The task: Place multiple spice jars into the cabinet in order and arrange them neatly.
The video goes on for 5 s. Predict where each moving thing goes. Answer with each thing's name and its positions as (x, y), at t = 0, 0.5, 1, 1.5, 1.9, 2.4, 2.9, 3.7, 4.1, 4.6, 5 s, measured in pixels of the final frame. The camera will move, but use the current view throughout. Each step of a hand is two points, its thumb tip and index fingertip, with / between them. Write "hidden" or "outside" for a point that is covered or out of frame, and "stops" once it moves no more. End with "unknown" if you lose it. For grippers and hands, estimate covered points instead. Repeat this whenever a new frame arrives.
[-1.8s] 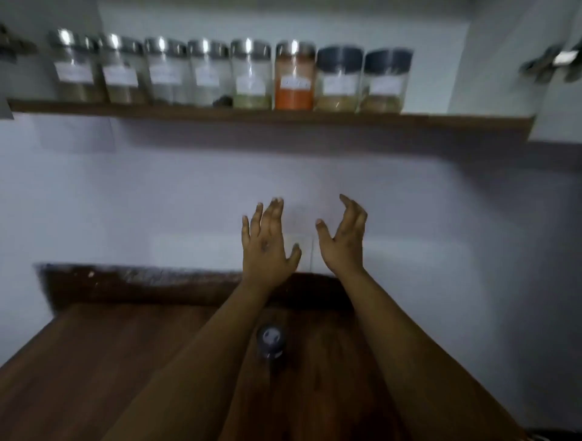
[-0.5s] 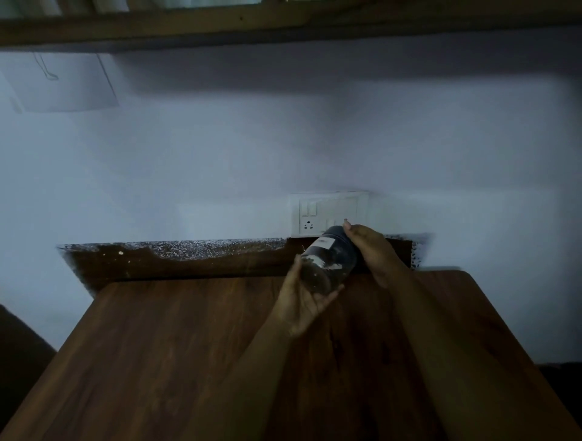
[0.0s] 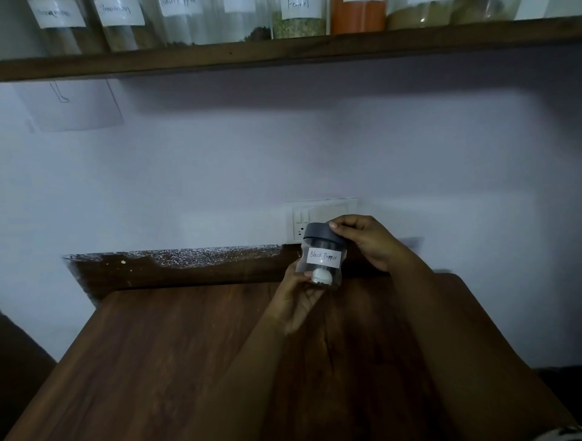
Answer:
grey-lidded black pepper jar: (322, 255) (342, 249) (392, 241) (472, 130) outside outside outside outside outside outside outside
left hand: (316, 276)/(315, 257) (334, 268)/(335, 253) (384, 260)/(374, 239) (453, 162)/(423, 143) outside (524, 24)/(488, 26) (527, 26)/(491, 29) (526, 25)/(486, 32) (519, 38)/(491, 16) (328, 25)/outside outside
right hand: (330, 225)/(325, 228) (347, 217)/(339, 214) (392, 204)/(376, 192) (500, 165)/(486, 100) outside outside (565, 14)/outside outside outside outside outside

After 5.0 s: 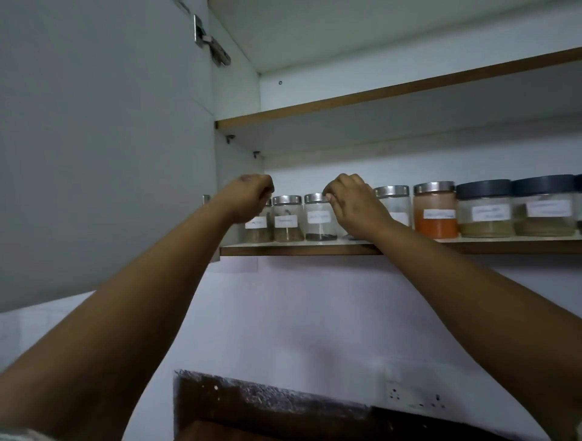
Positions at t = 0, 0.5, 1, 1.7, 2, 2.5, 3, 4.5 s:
steel-lidded cinnamon jar: (257, 222) (257, 222) (257, 221) (271, 221) stops
steel-lidded cloves jar: (350, 235) (350, 235) (350, 235) (350, 235) (350, 235) (350, 235) (350, 235) (349, 217)
left hand: (268, 191)/(269, 189) (255, 193)/(259, 189) (250, 197)/(261, 197) (260, 203)/(270, 198) (261, 201)/(271, 202) (263, 189)/(280, 180) (321, 176)/(324, 178) (317, 195)/(329, 195)
right hand: (331, 193)/(327, 194) (295, 192)/(276, 175) (291, 188)/(282, 192) (297, 199)/(295, 197) (297, 197)/(296, 195) (296, 192)/(282, 177) (330, 160)/(336, 169) (349, 191)/(342, 190)

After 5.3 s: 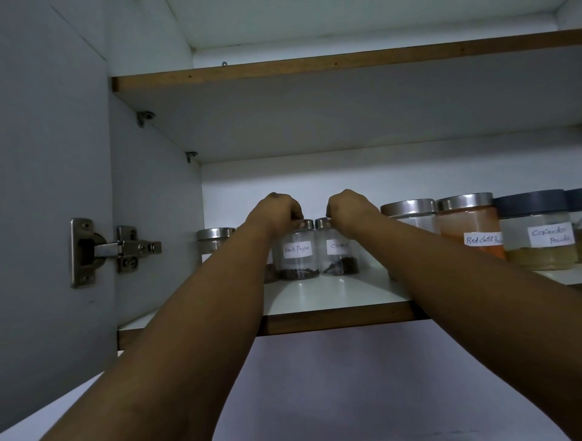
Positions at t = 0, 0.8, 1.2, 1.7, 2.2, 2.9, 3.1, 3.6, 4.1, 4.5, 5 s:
steel-lidded black pepper jar: (296, 250) (333, 250) stops
steel-lidded fennel jar: (411, 223) (411, 223) (411, 223) (420, 240) (391, 241) (383, 242) (385, 242) (387, 241) (387, 232) stops
red chilli powder jar: (470, 228) (470, 228) (470, 228) (471, 235) (430, 237) (419, 239) (417, 239) (417, 239) (417, 239) (417, 238) (428, 245)
left hand: (300, 221)/(299, 218) (396, 160)/(390, 157) (439, 188)/(427, 166) (425, 201)/(416, 197) (395, 211)/(389, 207) (386, 215)/(379, 209) (389, 215)/(380, 210) (386, 215)/(378, 205) (348, 222)/(337, 216) (342, 222)/(339, 216) (359, 206)/(347, 189)
right hand: (342, 218)/(335, 218) (452, 166)/(441, 163) (488, 195)/(467, 168) (485, 189)/(463, 188) (437, 202)/(424, 197) (425, 207)/(416, 206) (424, 208)/(414, 205) (421, 214)/(408, 201) (427, 215)/(397, 196) (425, 213)/(401, 199) (423, 210)/(402, 187)

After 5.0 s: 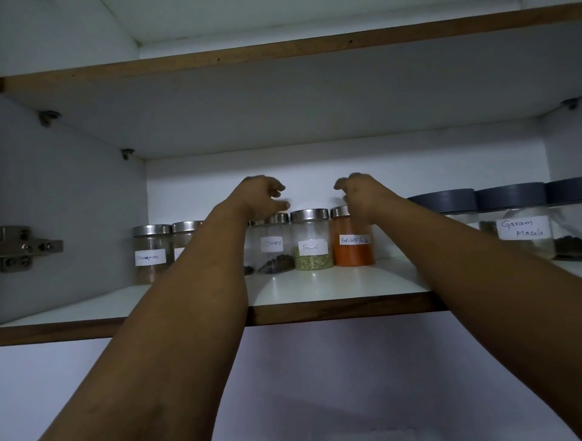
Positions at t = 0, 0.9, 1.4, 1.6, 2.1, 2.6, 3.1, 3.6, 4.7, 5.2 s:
grey-lidded black pepper jar: (566, 221) (566, 221) (566, 221) (566, 221) (566, 221) (566, 221) (566, 221) (579, 219) (487, 224) (490, 225)
grey-lidded coriander powder jar: (445, 212) (469, 233) (445, 231) (428, 231) (406, 233) stops
grey-lidded garam masala jar: (516, 223) (549, 225) (521, 224) (488, 227) (448, 229) stops
left hand: (289, 204)/(282, 186) (491, 189)/(455, 174) (442, 201)/(427, 208) (426, 207)/(414, 209) (404, 209)/(398, 211) (403, 209)/(399, 208) (420, 194)/(399, 174) outside outside/(578, 280) outside/(577, 281)
right hand: (355, 208)/(339, 184) (521, 169)/(513, 174) (515, 185)/(494, 189) (490, 193)/(470, 192) (446, 203)/(435, 197) (450, 200)/(442, 202) (480, 182)/(432, 151) outside (496, 204)/(475, 197) (506, 206)/(486, 197)

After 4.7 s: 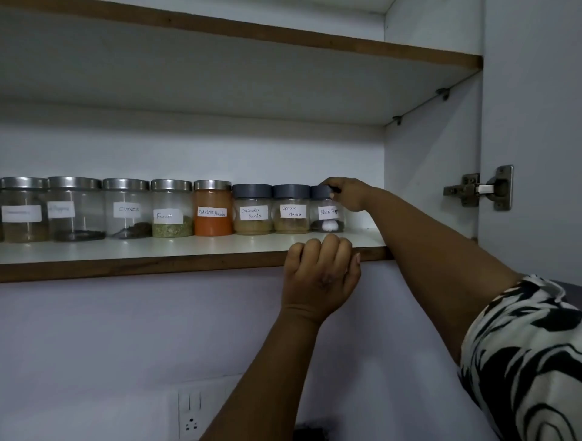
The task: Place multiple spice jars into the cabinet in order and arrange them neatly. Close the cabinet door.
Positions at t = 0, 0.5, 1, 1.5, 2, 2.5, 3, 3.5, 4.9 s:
wood-grain cabinet door: (535, 136) (535, 136) (535, 136) (535, 136) (535, 136) (535, 136) outside outside (353, 78)
left hand: (349, 251)/(334, 251) (349, 251)/(334, 252) (348, 252)/(334, 251) (348, 257)/(339, 256) (515, 348)/(454, 265) unknown
right hand: (331, 193)/(321, 186) (338, 196)/(328, 187) (361, 204)/(343, 174) (360, 230)/(354, 229) outside/(580, 211) unknown

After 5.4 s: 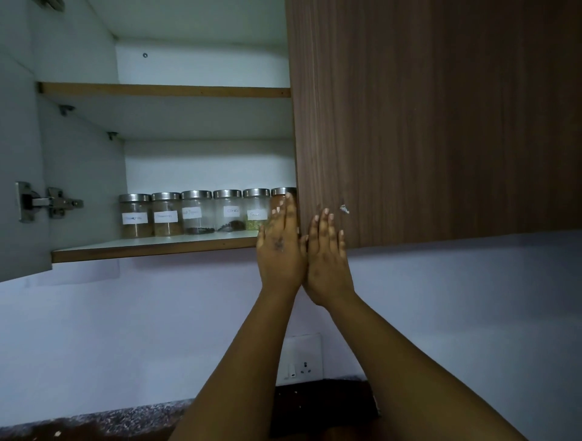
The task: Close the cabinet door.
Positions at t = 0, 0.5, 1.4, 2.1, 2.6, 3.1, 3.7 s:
wood-grain cabinet door: (20, 136) (20, 136) hidden outside (115, 69) (150, 111) (145, 128)
left hand: (297, 231)/(285, 197) (176, 340)/(121, 286) unknown
right hand: (304, 250)/(321, 217) (232, 308)/(269, 240) unknown

